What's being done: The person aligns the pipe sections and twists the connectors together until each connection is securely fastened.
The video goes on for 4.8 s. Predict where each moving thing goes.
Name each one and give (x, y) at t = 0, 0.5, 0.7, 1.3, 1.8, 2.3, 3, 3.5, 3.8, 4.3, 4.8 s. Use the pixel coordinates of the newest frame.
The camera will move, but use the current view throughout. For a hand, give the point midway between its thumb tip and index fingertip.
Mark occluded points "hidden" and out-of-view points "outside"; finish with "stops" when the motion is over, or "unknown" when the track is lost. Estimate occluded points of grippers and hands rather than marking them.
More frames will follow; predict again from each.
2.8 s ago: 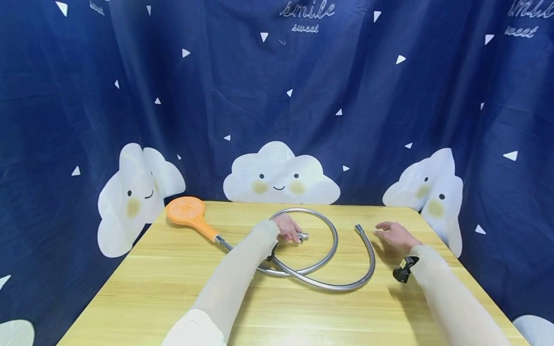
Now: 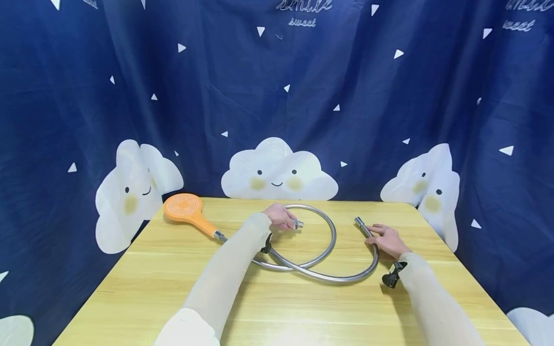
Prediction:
right hand: (366, 234) (365, 233) (365, 231) (363, 225) (362, 224) (360, 219) (348, 215) (338, 214) (331, 214) (321, 217) (316, 217)

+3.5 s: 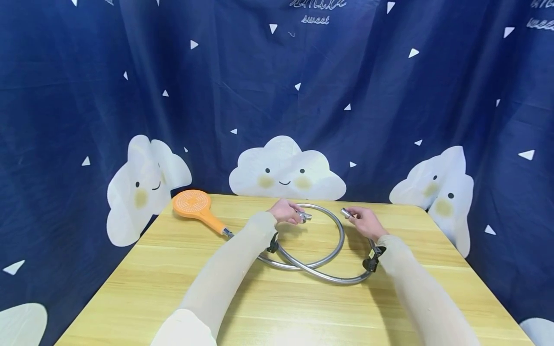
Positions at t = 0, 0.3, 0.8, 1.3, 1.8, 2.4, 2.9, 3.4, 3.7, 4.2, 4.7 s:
left hand: (302, 219) (303, 218) (304, 219) (307, 218) (309, 218) (309, 217) stops
right hand: (346, 215) (339, 215) (329, 217) (324, 217) (322, 217) stops

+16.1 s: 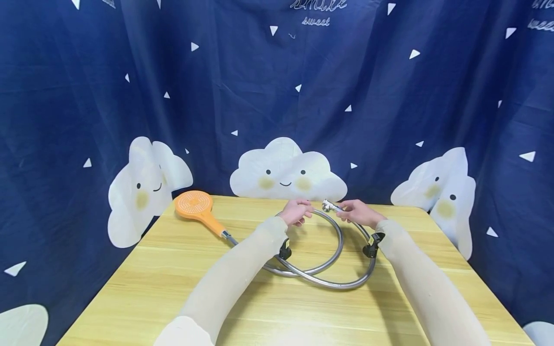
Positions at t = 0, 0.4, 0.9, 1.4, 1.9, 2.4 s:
small chrome pipe connector: (326, 206) (333, 205) (340, 210) (345, 213) (347, 217) (347, 219)
right hand: (336, 214) (342, 215) (351, 222) (354, 226) (357, 231) (356, 232)

